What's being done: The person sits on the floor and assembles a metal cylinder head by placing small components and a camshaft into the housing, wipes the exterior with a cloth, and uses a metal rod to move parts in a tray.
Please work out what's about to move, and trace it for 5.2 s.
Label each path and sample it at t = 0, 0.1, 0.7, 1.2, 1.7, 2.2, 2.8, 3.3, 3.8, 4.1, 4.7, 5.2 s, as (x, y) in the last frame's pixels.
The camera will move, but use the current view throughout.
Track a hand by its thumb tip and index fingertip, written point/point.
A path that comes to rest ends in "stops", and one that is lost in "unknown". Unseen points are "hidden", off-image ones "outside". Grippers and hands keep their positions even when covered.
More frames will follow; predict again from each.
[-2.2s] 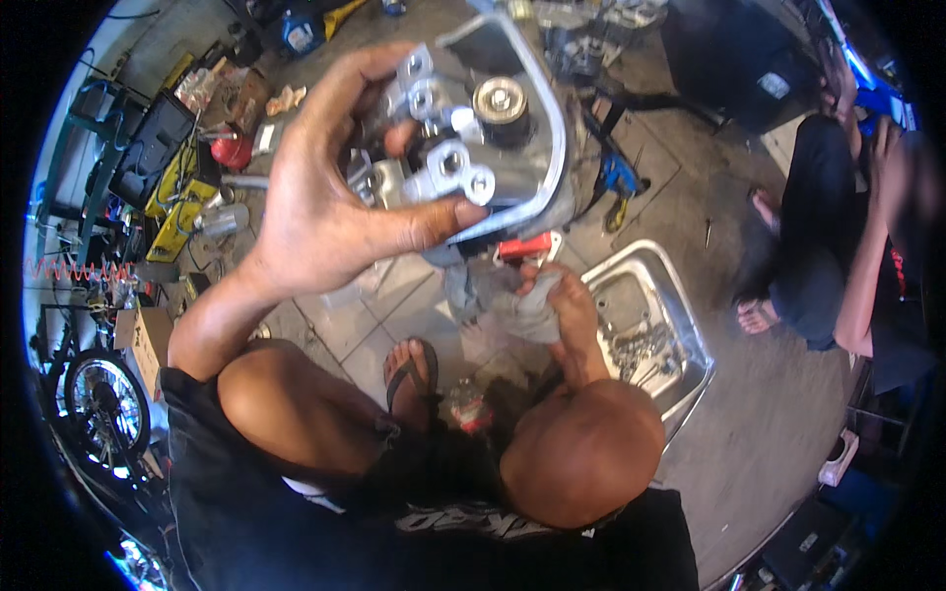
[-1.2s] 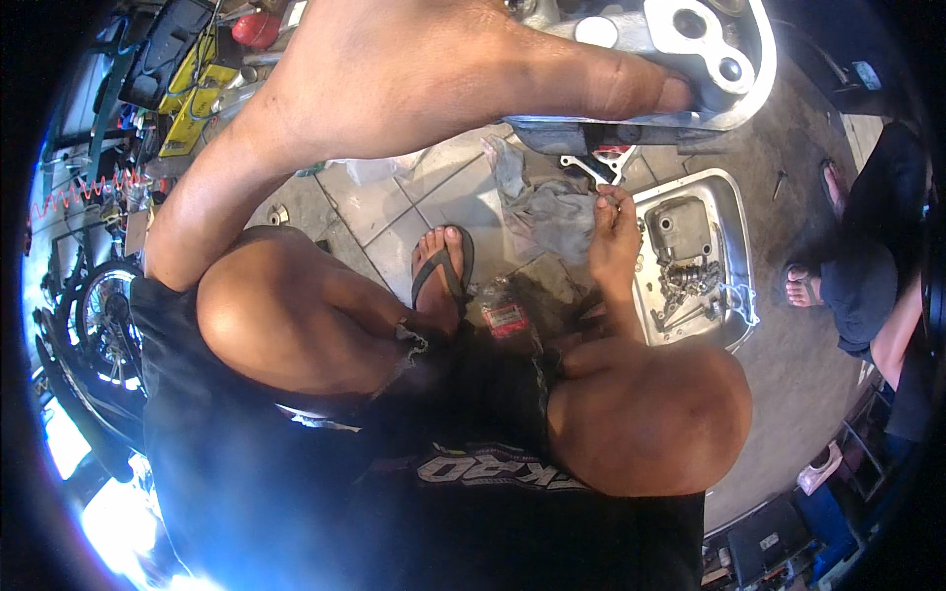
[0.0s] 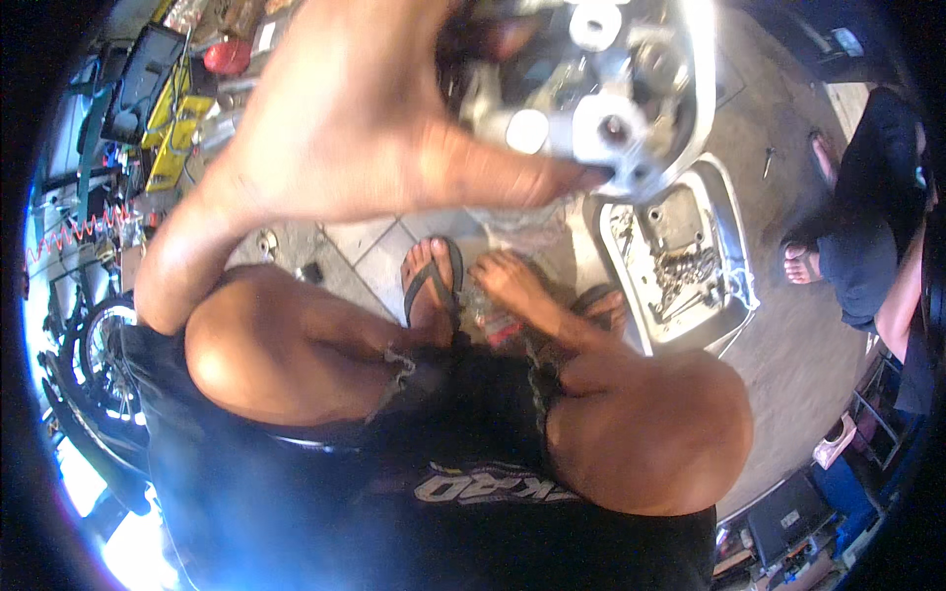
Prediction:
metal cylinder head: (584, 89) (565, 96) (560, 107) (554, 114) (568, 104) (551, 110) (547, 127) (523, 188) (517, 77) (527, 45) (530, 35) (481, 23)
grey cloth rag: (525, 230) (536, 233) (593, 247) (644, 220) (563, 270) (527, 253) (520, 254) (609, 211) (535, 230) (576, 196) (526, 166) (455, 306)
left hand: (507, 153)/outside (474, 176)/outside (506, 207)/(594, 33) (488, 216)/(579, 35) (508, 236)/(592, 24) (490, 223)/(574, 35) (482, 240)/(581, 69) (465, 260)/(567, 143) (485, 158)/(507, 16) (510, 123)/outside (548, 96)/outside (499, 80)/outside
right hand: (483, 279)/(475, 267) (478, 274)/(472, 261) (590, 204)/(614, 161) (625, 165)/(643, 138) (562, 218)/(567, 197) (558, 211)/(560, 206) (569, 226)/(573, 220) (591, 145)/(595, 110) (550, 186)/(557, 161) (611, 134)/(634, 113) (506, 160)/(520, 151) (442, 268)/(433, 248)

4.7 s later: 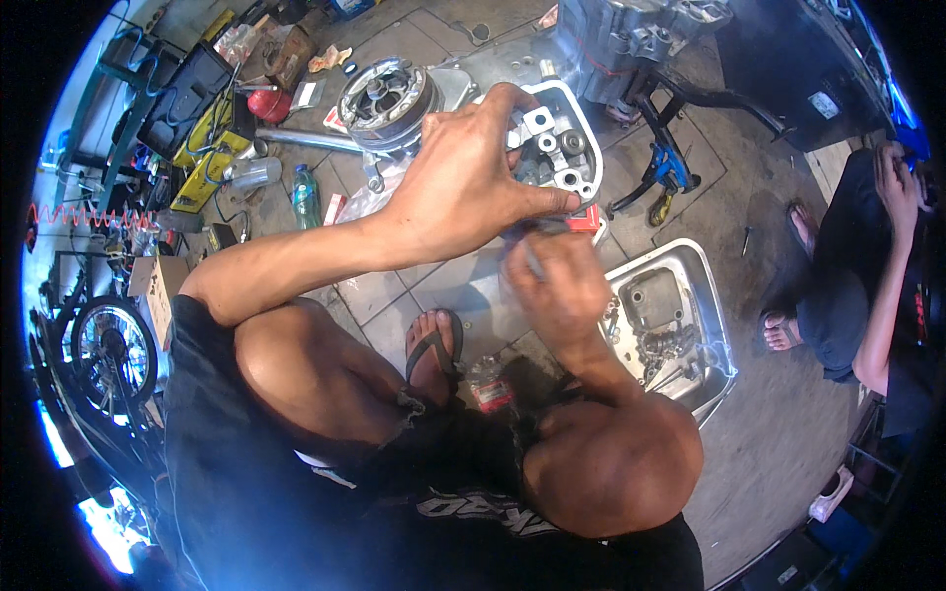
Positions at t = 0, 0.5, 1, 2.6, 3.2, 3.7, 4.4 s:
metal cylinder head: (547, 148) (507, 136) (440, 268) (459, 265) stops
grey cloth rag: (535, 251) (466, 362) hidden (497, 304) stops
small red and white packet: (334, 210) (334, 210) (334, 210) (334, 210) (337, 184) (391, 193) (343, 220)
clear plastic bag: (370, 195) (370, 195) (370, 195) (370, 195) (370, 195) (355, 210) (334, 222)
left hand: (556, 199)/(518, 105) (522, 186)/(476, 88) (442, 315)/(441, 246) (367, 210)/(347, 189) (347, 179)/(344, 175) (393, 212)/(390, 186) (346, 236)/(348, 208)
right hand: (520, 245)/(532, 240) (456, 330)/(452, 312) (505, 312)/(510, 292) (519, 302)/(521, 294) (524, 306)/(523, 299) (519, 308)/(519, 301) (499, 296)/(498, 289)

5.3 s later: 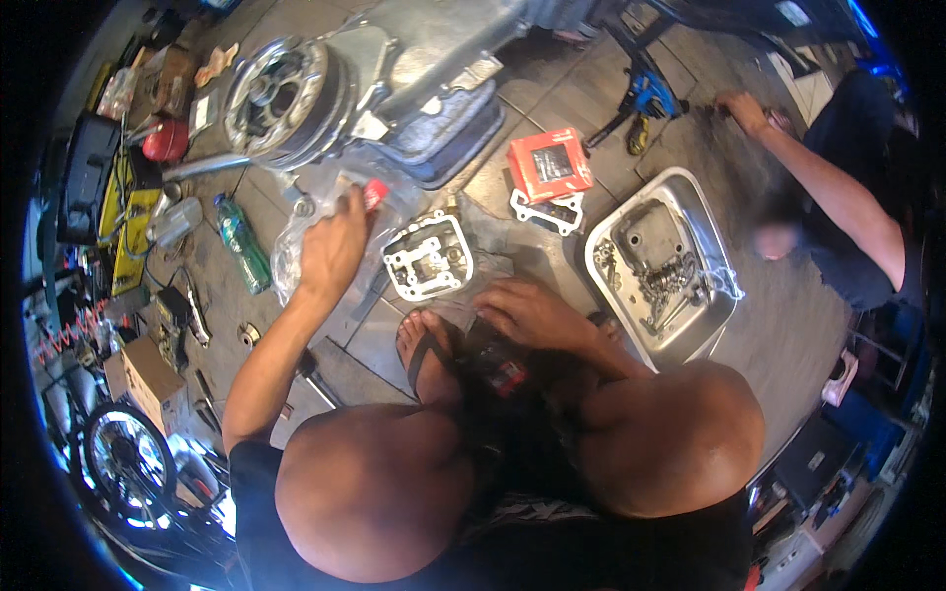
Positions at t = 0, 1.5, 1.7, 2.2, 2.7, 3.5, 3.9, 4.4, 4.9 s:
metal cylinder head: (429, 257) (429, 257) (429, 257) (429, 257) (429, 257) (423, 261) (453, 265) (462, 245) (457, 267)
small red and white packet: (370, 192) (348, 253) stops
clear plastic bag: (318, 236) (335, 251) stops
left hand: (365, 220)/(344, 207) (470, 308)/(483, 291) (469, 309)/(482, 297) (472, 316)/(492, 297) (450, 338)/(457, 320) (402, 306)/(419, 239) (415, 314)/(443, 305) (443, 302)/(467, 294) (445, 319)/(408, 248)
right hand: (480, 316)/(474, 304) (505, 327)/(503, 309) (512, 312)/(511, 287) (501, 302)/(500, 272) (496, 299)/(501, 291) (492, 304)/(496, 294) (494, 323)/(521, 245) (480, 282)/(494, 218) (487, 300)/(480, 230)

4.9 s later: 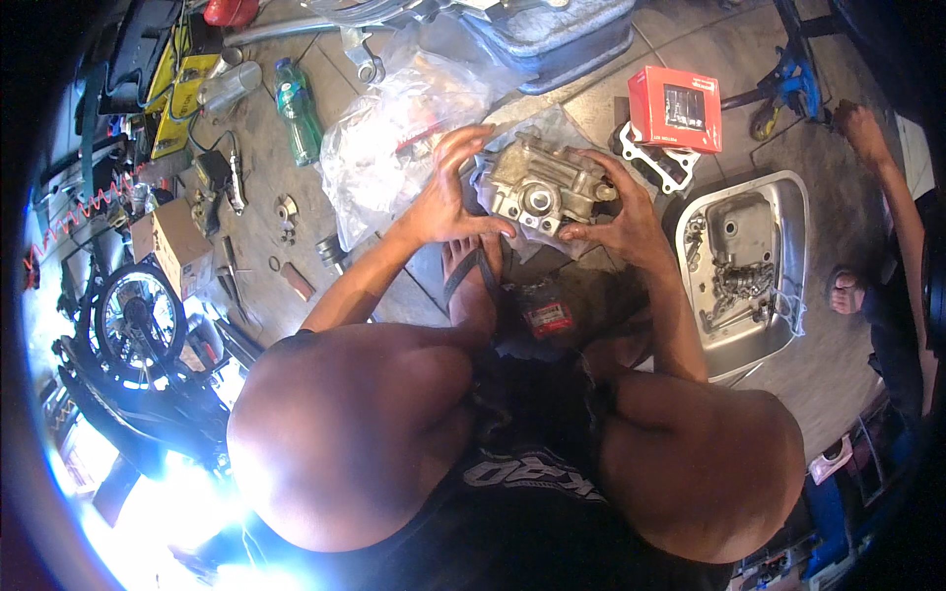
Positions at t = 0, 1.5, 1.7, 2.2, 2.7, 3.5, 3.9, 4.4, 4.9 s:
steel camshaft: (742, 279) (742, 279) (742, 279) (739, 283) (741, 296) (634, 258) (599, 260) (540, 205) (534, 200)
left hand: (509, 238)/(492, 148) (501, 191)/(481, 136) (494, 188)/(475, 143) (488, 177)/(477, 148) (537, 258)/(543, 237) (607, 272)/(612, 248) (580, 270)/(588, 243) (539, 241)/(505, 148) (548, 228)/(516, 133)
right hand: (564, 234)/(581, 154) (740, 292)/(737, 273) (736, 290)/(733, 272) (734, 293)/(741, 272) (718, 300)/(741, 280) (647, 280)/(653, 235) (627, 284)/(631, 249) (574, 242)/(564, 205) (560, 227)/(544, 196)

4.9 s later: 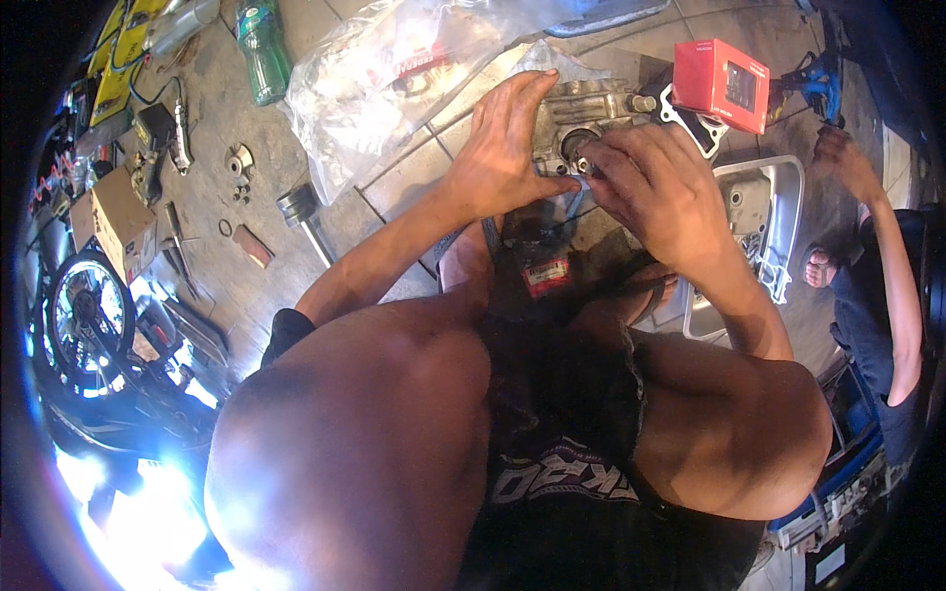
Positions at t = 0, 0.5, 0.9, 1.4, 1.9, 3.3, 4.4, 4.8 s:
metal cylinder head: (582, 126) (582, 122) (580, 120) (582, 121) (581, 121) (580, 124) (560, 117) (565, 125)
steel camshaft: (584, 152) (580, 149) (577, 144) (579, 147) (576, 143) (577, 144) (568, 142) (570, 148)
left hand: (568, 182)/(554, 74) (570, 179)/(557, 73) (568, 178)/(557, 74) (569, 178)/(558, 75) (562, 169)/(559, 78) (551, 153)/(555, 74) (550, 155)/(547, 75) (537, 152)/(549, 78)
right hand: (605, 184)/(596, 149) (606, 174)/(591, 144) (600, 176)/(583, 145) (603, 181)/(582, 152) (606, 181)/(587, 153) (637, 166)/(645, 150) (579, 153)/(594, 144) (579, 151)/(595, 149)

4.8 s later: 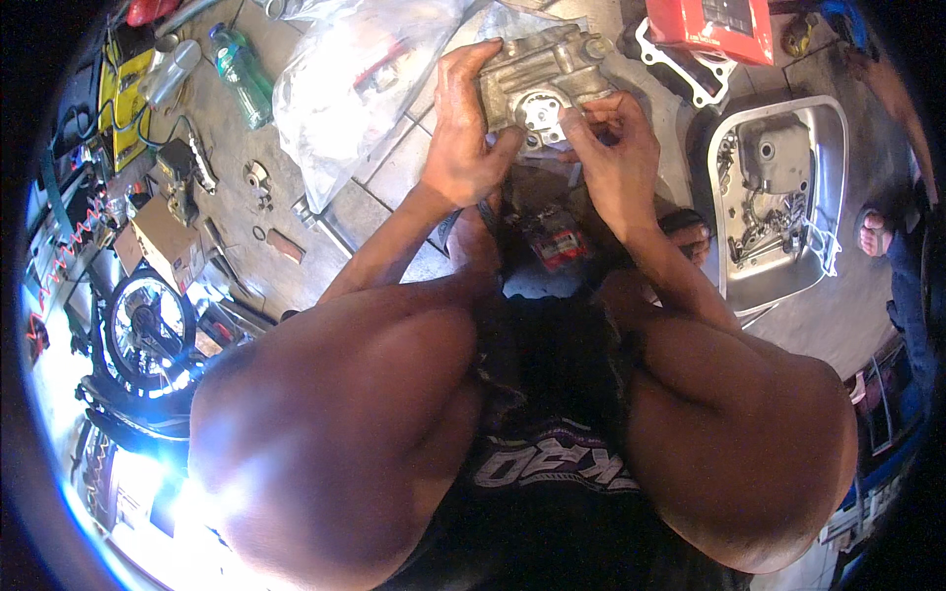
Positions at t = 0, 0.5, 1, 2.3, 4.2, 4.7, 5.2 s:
metal cylinder head: (541, 89) (540, 83) (540, 76) (529, 61) (534, 60) (530, 59) (545, 67)
steel camshaft: (542, 114) (538, 110) (535, 98) (512, 48) (529, 63) (525, 64) (551, 85)
left hand: (511, 124)/(495, 45) (512, 127)/(495, 44) (540, 122)/(533, 74) (504, 28)/(488, 11) (528, 77)/(512, 53) (523, 71)/(512, 53) (525, 85)/(501, 23)
right hand: (558, 115)/(583, 109) (568, 115)/(577, 113) (592, 129)/(601, 105) (562, 112)/(554, 95) (559, 107)/(549, 85) (554, 115)/(546, 103) (575, 119)/(563, 104)

